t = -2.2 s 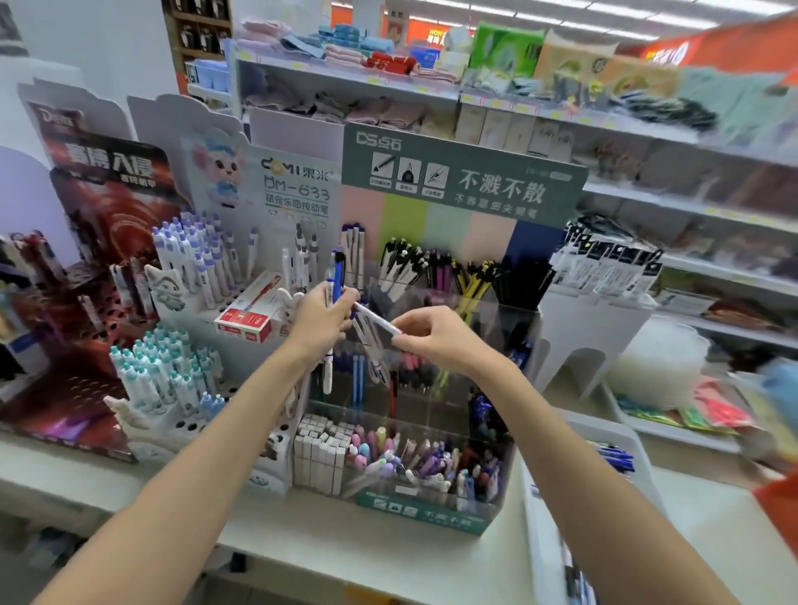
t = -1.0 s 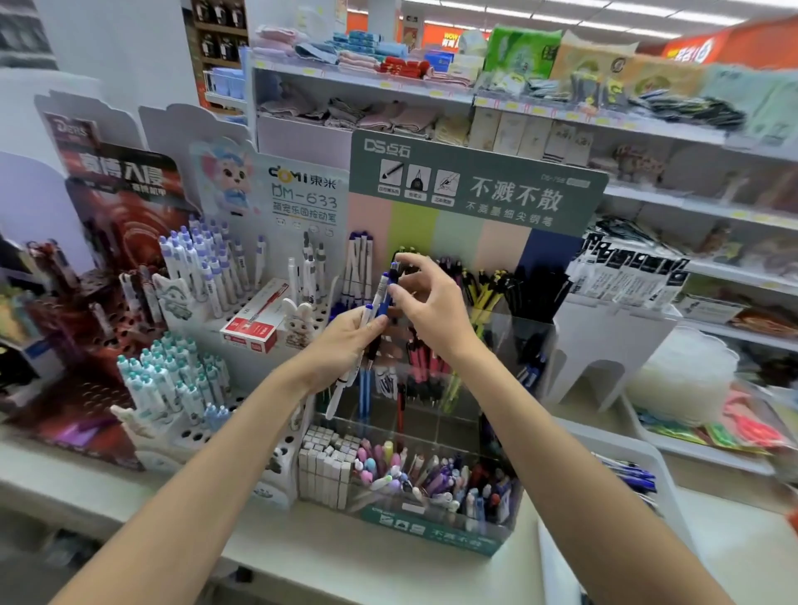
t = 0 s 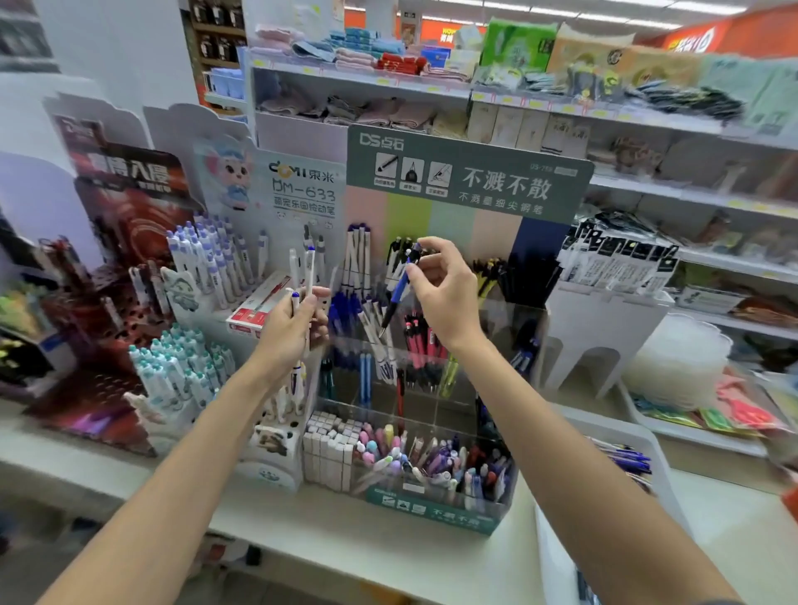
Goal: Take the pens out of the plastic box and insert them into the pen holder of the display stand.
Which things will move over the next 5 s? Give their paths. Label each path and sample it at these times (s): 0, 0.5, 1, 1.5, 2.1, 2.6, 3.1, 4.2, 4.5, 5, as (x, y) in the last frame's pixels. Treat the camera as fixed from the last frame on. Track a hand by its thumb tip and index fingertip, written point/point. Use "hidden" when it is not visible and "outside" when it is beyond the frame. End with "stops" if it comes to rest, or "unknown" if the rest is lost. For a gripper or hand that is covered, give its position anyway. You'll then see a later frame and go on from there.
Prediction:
blue and black pen: (399, 289) (438, 265) (520, 357) (509, 370) hidden hidden hidden hidden hidden hidden
white pen with blue tip: (308, 284) (355, 281) (467, 311) (459, 311) (401, 300) (381, 332) hidden hidden hidden hidden
white pen with blue tip: (297, 349) (341, 353) (426, 370) (415, 373) (338, 345) (353, 340) (403, 285) hidden hidden hidden
pink and black pen: hidden hidden hidden hidden hidden hidden hidden (572, 545) (581, 546) (594, 546)
left hand: (312, 296)/(330, 297) (352, 297)/(364, 303) (456, 324)/(473, 325) (447, 325)/(464, 324) (342, 302)/(350, 309) (376, 310)/(378, 300) (361, 313)/(354, 296) (590, 482)/(583, 478) (610, 542)/(536, 510) (629, 569)/(548, 534)
right hand: (411, 267)/(418, 245) (450, 247)/(459, 227) (531, 343)/(540, 333) (518, 324)/(517, 306) (414, 266)/(428, 249) (380, 282)/(380, 282) (424, 243)/(430, 236) (655, 496)/(650, 481) (667, 564)/(660, 533) (668, 564)/(663, 531)

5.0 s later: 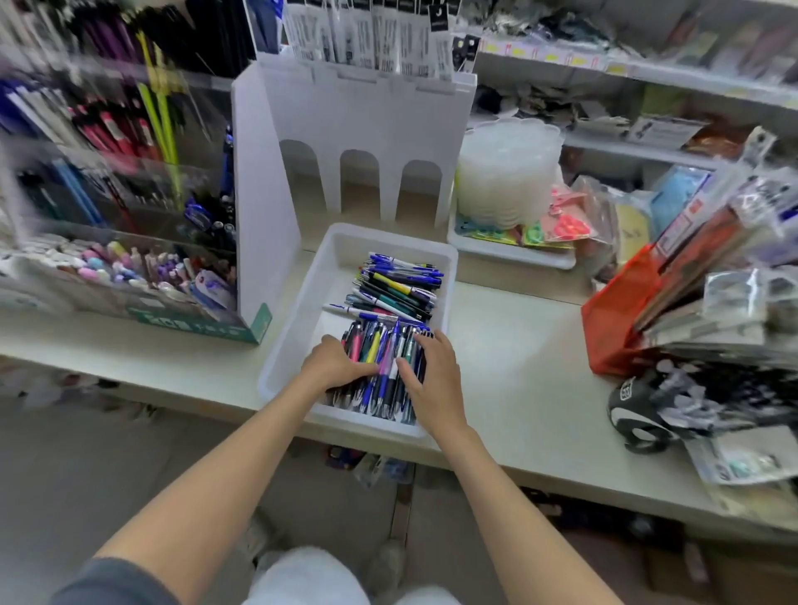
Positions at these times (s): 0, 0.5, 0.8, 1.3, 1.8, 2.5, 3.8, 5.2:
bunch of black, pink and assorted pens: (357, 362) (355, 361) (349, 361) (331, 323) (251, 216) (128, 101) (72, 112) (74, 156)
yellow and black pen: (373, 353) (373, 353) (373, 353) (348, 334) (252, 206) (141, 15) (97, 34) hidden
white pen with blue tip: hidden hidden hidden hidden (228, 196) (54, 74) (29, 78) hidden
light blue pen: hidden hidden hidden hidden hidden hidden outside (65, 186)
purple and black pen: hidden hidden hidden hidden hidden (23, 38) outside outside
pink and black pen: (355, 349) (357, 352) (349, 351) (327, 324) (196, 207) outside outside outside
left hand: (382, 366)/(329, 345) (377, 366)/(342, 369) (365, 367)/(334, 355) (340, 344)/(336, 335) (236, 225)/(239, 215) (52, 83)/(65, 87) outside/(14, 104) outside/(10, 152)
right hand: (399, 357)/(416, 333) (402, 357)/(418, 334) (402, 359)/(417, 335) (403, 356)/(414, 335) (252, 198)/(271, 167) outside (28, 45)/(14, 7) (64, 185)/(67, 158)

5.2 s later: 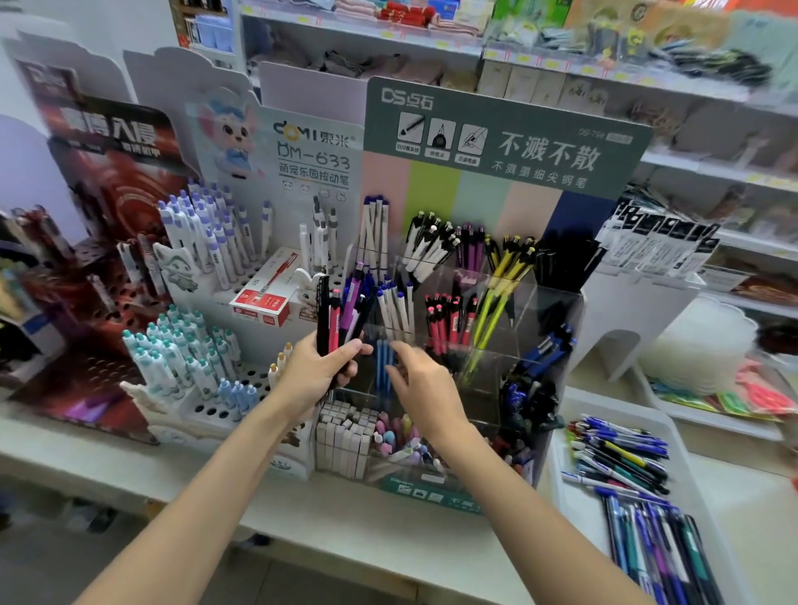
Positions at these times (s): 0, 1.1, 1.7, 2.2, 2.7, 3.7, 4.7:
bunch of black, pink and assorted pens: (339, 318) (483, 280) (458, 290) (413, 268) (400, 267) (378, 271) (410, 306)
black pen: (362, 312) (596, 248) hidden hidden hidden hidden hidden
purple and black pen: (350, 303) (504, 257) (481, 276) (503, 217) (486, 249) hidden hidden
white and black pen: hidden (504, 283) (479, 299) (443, 263) (429, 266) (438, 250) hidden
pink and black pen: hidden hidden hidden (420, 269) (411, 271) (395, 274) (479, 316)
pink and black pen: (334, 324) (477, 279) (456, 290) (409, 264) (395, 267) (378, 271) (417, 308)
left hand: (357, 342)/(357, 336) (505, 301)/(502, 302) (482, 317)/(480, 314) (440, 287)/(443, 284) (423, 286)/(434, 284) (407, 290)/(420, 285) (415, 317)/(424, 336)
right hand: (389, 364)/(391, 338) (599, 239)/(614, 219) (493, 255)/(503, 234) (533, 195)/(550, 183) (490, 232)/(493, 220) (448, 237)/(450, 234) (490, 297)/(494, 281)

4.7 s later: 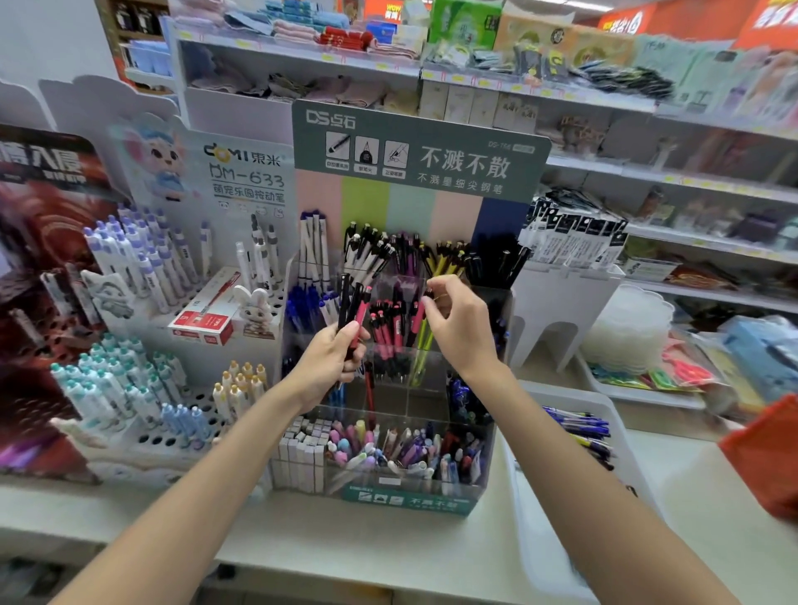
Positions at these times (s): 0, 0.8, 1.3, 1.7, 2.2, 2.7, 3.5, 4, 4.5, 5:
bunch of black, pink and assorted pens: (352, 314) (360, 315) (361, 310) (395, 298) (468, 263) hidden hidden hidden hidden hidden
pink and black pen: (359, 316) (434, 290) (418, 318) hidden hidden hidden hidden hidden hidden hidden
black pen: hidden (366, 306) (368, 304) (401, 289) (482, 251) (510, 242) hidden hidden hidden hidden
black pen: hidden (356, 312) (356, 307) (390, 295) (464, 259) (436, 266) (540, 218) (515, 271) hidden hidden
bunch of blue, purple and white pens: hidden hidden hidden hidden hidden hidden hidden hidden (624, 535) (592, 530)
left hand: (357, 324)/(368, 342) (366, 323)/(384, 326) (364, 324)/(384, 332) (398, 309)/(415, 315) (474, 270)/(493, 274) (435, 273)/(456, 286) (458, 286)/(463, 281) (461, 296)/(466, 299) (592, 404)/(589, 405) (619, 526)/(545, 505)
right hand: (426, 300)/(428, 284) (449, 268)/(461, 251) (421, 300)/(427, 285) (430, 280)/(434, 248) (499, 235)/(503, 218) (526, 223)/(523, 209) (566, 194)/(588, 175) (535, 254)/(534, 242) (635, 414)/(629, 408) (640, 508)/(631, 483)

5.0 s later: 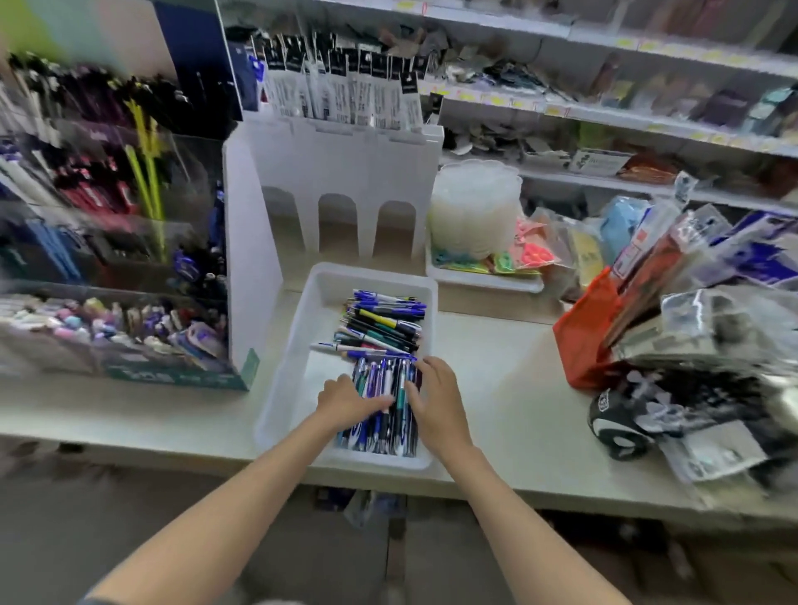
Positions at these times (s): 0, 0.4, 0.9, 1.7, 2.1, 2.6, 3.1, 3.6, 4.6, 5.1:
bunch of blue, purple and white pens: (365, 402) (367, 401) (360, 398) (329, 346) (226, 265) outside outside outside (16, 117) outside
white pen with blue tip: hidden hidden hidden hidden (270, 269) (40, 136) (46, 194) hidden hidden hidden
black pen: hidden hidden hidden hidden hidden (17, 194) outside (47, 147) (188, 89) hidden
white and black pen: hidden hidden hidden hidden hidden hidden hidden (42, 165) (113, 139) (71, 137)
left hand: (395, 398)/(345, 383) (389, 401)/(369, 406) (377, 402)/(367, 400) (350, 350)/(350, 350) (269, 271)/(272, 262) (19, 211)/(27, 216) outside/(12, 213) (56, 177)/(64, 170) (130, 149)/(131, 158) (86, 147)/(98, 146)
right hand: (408, 381)/(414, 359) (410, 384)/(414, 364) (409, 384)/(414, 365) (369, 324)/(370, 299) (274, 247)/(281, 205) (43, 114)/(46, 64) (45, 165)/(41, 146) (29, 132)/(30, 90) (177, 63)/(180, 43) (60, 125)/(65, 87)

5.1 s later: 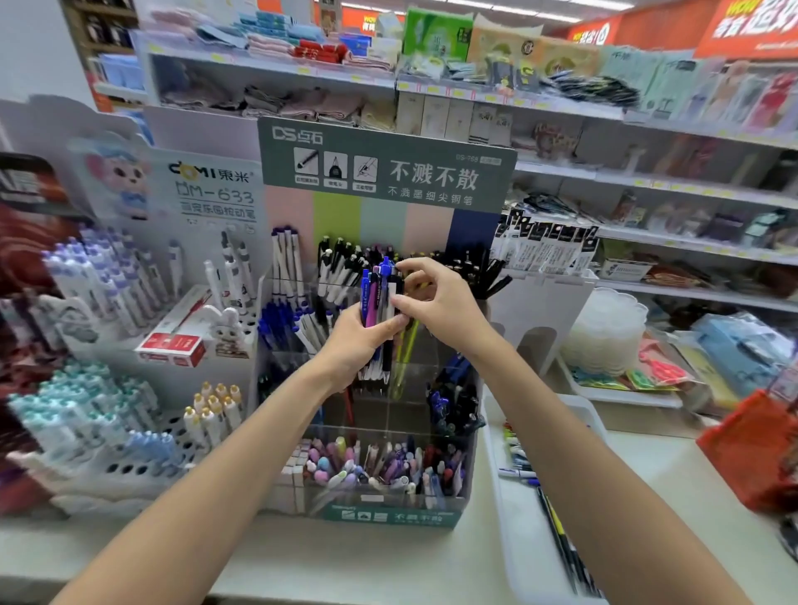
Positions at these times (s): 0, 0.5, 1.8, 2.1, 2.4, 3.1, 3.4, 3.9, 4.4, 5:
bunch of blue, purple and white pens: (378, 314) (332, 298) (267, 297) (269, 302) (225, 341) (196, 403) (259, 378) (268, 349) (261, 356) (255, 368)
white and black pen: (391, 306) (365, 288) (340, 278) hidden hidden hidden hidden hidden hidden hidden
teal and black pen: hidden (352, 291) (299, 289) (306, 298) (303, 332) (266, 394) hidden hidden hidden hidden
light blue pen: hidden hidden (277, 276) (284, 282) (243, 318) (227, 372) (292, 351) (336, 375) (341, 353) (312, 393)
left hand: (406, 314)/(404, 310) (357, 301)/(356, 294) (295, 307)/(291, 296) (302, 311)/(305, 301) (257, 350)/(259, 342) (231, 406)/(232, 401) (293, 383)/(294, 375) (298, 355)/(297, 355) (287, 354)/(281, 340) (272, 361)/(282, 357)
right hand: (392, 299)/(393, 269) (365, 283)/(369, 247) (341, 256)/(341, 242) (303, 275)/(305, 240) (310, 303)/(323, 281) (280, 387)/(269, 359) (290, 345)/(296, 312) (369, 382)/(375, 374) (337, 370)/(353, 301) (318, 383)/(314, 350)

